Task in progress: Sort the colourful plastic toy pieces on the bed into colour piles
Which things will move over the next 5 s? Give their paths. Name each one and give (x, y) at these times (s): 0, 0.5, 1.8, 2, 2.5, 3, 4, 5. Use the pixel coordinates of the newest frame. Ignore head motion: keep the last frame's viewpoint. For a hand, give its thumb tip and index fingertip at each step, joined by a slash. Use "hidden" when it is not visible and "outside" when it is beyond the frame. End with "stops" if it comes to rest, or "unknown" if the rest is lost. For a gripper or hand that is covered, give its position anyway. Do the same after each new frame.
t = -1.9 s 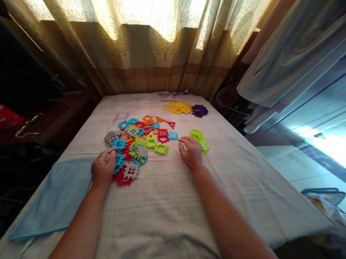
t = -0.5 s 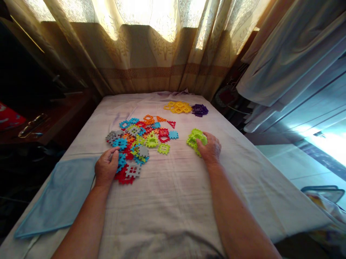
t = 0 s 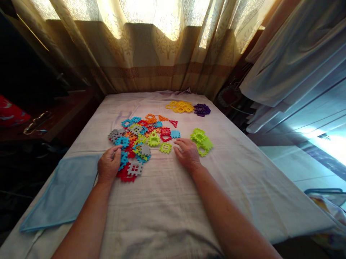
green tile with opening: (154, 141) (154, 141) (154, 141) (154, 141) (154, 142) (196, 125) (198, 136) hidden
solid grey square tile: (145, 149) (145, 149) (145, 149) (145, 149) (145, 149) (145, 149) (145, 149) (155, 152)
left hand: (118, 151)/(121, 147) (119, 151)/(122, 147) (120, 151)/(123, 148) (121, 151)/(124, 148) (121, 150)/(124, 147) (121, 150)/(124, 147) (129, 152)/(131, 148) (135, 156)/(136, 155)
right hand: (175, 147)/(173, 143) (166, 154)/(166, 149) (184, 144)/(179, 143) (168, 149)/(163, 144) (158, 147)/(157, 148) (197, 130)/(195, 129) (167, 140)/(164, 133) (153, 153)/(154, 151)

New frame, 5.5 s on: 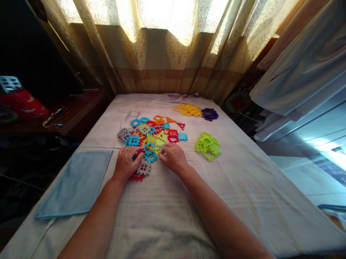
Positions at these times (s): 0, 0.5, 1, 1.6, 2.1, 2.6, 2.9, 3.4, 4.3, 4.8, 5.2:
small green toothed tile: (157, 150) (210, 141) (205, 141) hidden hidden hidden hidden hidden hidden hidden hidden
green triangular tile: (161, 135) (161, 135) (161, 135) (161, 135) (176, 131) (199, 138) hidden hidden hidden hidden hidden
solid green square tile: (161, 142) (161, 142) (161, 142) (161, 142) (161, 142) (161, 142) (161, 142) (159, 142) (159, 142) (206, 140) (206, 141)
left hand: (143, 153)/(143, 150) (145, 156)/(147, 150) (148, 158)/(150, 157) (147, 155)/(147, 157) stops
right hand: (160, 154)/(161, 155) (213, 139)/(212, 144) (207, 139)/(207, 142) (163, 139)/(165, 137) (179, 135)/(179, 135) (201, 137)/(202, 136) (190, 134)/(189, 135) (158, 149)/(159, 151) (158, 145)/(160, 138) (203, 136)/(207, 134) (205, 138)/(209, 135)

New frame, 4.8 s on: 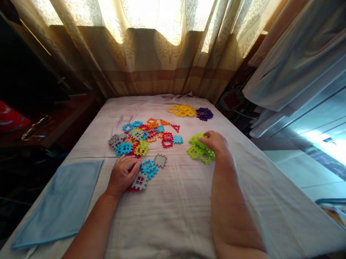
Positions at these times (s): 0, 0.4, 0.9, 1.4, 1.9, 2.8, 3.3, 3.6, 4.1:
green window tile: (142, 147) (142, 147) (142, 147) (141, 147) (152, 139) (197, 142) hidden hidden hidden
green round-hole tile: hidden hidden hidden hidden (145, 150) (145, 150) (145, 150) (144, 151) (200, 136)
right hand: (199, 139)/(203, 136) (201, 140)/(205, 136) (149, 146)/(151, 141) (144, 144)/(146, 144) (157, 136)/(154, 136) (199, 135)/(197, 136) (147, 154)/(144, 144) (144, 155)/(143, 147) (196, 137)/(198, 132)

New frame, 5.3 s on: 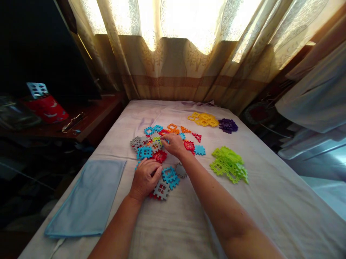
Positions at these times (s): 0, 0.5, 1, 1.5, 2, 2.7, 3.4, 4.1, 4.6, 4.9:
green openwork tile: (157, 140) (161, 140) (222, 154) hidden hidden hidden hidden hidden hidden hidden
pile of green tiles: (229, 164) (229, 164) (229, 164) (233, 159) (245, 146) (249, 146) stops
pile of mixed-colour tiles: (160, 153) (160, 153) (160, 153) (160, 153) (160, 153) (160, 153) (160, 153) (164, 149) (162, 154) (163, 161)
left hand: (161, 167)/(163, 169) (160, 167)/(163, 169) (162, 167)/(163, 168) (162, 168)/(161, 169) (160, 168)/(161, 167) (161, 168)/(161, 167) (161, 168)/(161, 164) (167, 158)/(164, 146) (159, 131)/(155, 128) (170, 145)/(168, 138)
right hand: (162, 141)/(159, 139) (165, 137)/(162, 136) (229, 149)/(227, 148) (213, 161)/(212, 152) (229, 143)/(230, 139) (237, 158)/(241, 149) (222, 148)/(221, 141) (182, 148)/(181, 141) (168, 130)/(170, 127) (173, 145)/(173, 141)

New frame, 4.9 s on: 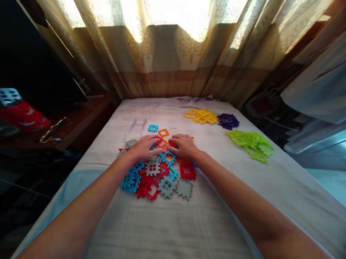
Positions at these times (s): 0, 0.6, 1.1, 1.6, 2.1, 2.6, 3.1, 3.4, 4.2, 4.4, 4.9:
pile of mixed-colour tiles: (157, 167) (159, 161) (156, 159) stops
red cut-out tile: (187, 170) (187, 170) (187, 171) (221, 163) (224, 175) (233, 181) hidden hidden hidden hidden hidden
red open-frame tile: hidden hidden hidden (149, 193) (149, 196) (166, 206) (227, 168) (226, 169) (231, 176) (231, 176) hidden
red square frame tile: hidden hidden hidden (190, 178) (190, 178) (190, 178) (190, 178) (190, 178) (192, 181) (194, 181) (238, 170)
left hand: (162, 150)/(161, 141) (156, 202)/(157, 186) (142, 201)/(143, 189) (147, 205)/(149, 195) (149, 209)/(150, 200) (162, 217)/(166, 211) (149, 206)/(151, 192) (138, 201)/(140, 187) stops
right hand: (167, 149)/(167, 144) (194, 179)/(189, 173) (191, 184)/(189, 183) (224, 170)/(221, 169) (218, 172)/(214, 171) (172, 199)/(168, 195) (236, 168)/(232, 167) (240, 170)/(236, 166) (192, 184)/(189, 181) (196, 182)/(193, 178) (236, 169)/(233, 165)

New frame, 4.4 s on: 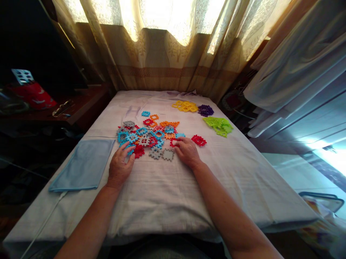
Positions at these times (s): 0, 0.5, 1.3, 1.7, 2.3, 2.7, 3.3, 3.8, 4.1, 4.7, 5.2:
red square frame tile: (174, 143) (205, 137) (200, 140) (200, 140) (200, 140) (200, 140) (200, 140) (200, 140) (200, 140) (200, 140) hidden
red triangular tile: hidden hidden hidden hidden (140, 138) (182, 132) (196, 136) (197, 136) (197, 136) (197, 136) hidden
solid red square tile: (138, 151) (138, 151) (138, 151) (138, 151) (138, 151) (138, 151) (137, 152) (141, 152) (145, 154) (153, 147) (204, 137)
left hand: (133, 154)/(135, 147) (133, 154)/(135, 148) (134, 157)/(133, 148) (131, 156)/(126, 147) (132, 157)/(128, 148) (133, 157)/(129, 151) (134, 157)/(130, 152) (139, 157)/(134, 152) (141, 158)/(137, 153) (143, 158)/(140, 151) (144, 159)/(143, 150)
right hand: (176, 146)/(174, 145) (204, 139)/(204, 138) (179, 144)/(176, 143) (160, 147)/(156, 145) (137, 146)/(138, 146) (187, 135)/(186, 134) (201, 137)/(200, 135) (162, 152)/(160, 147) (150, 161)/(149, 156) (159, 151)/(158, 150) (212, 138)/(211, 137)

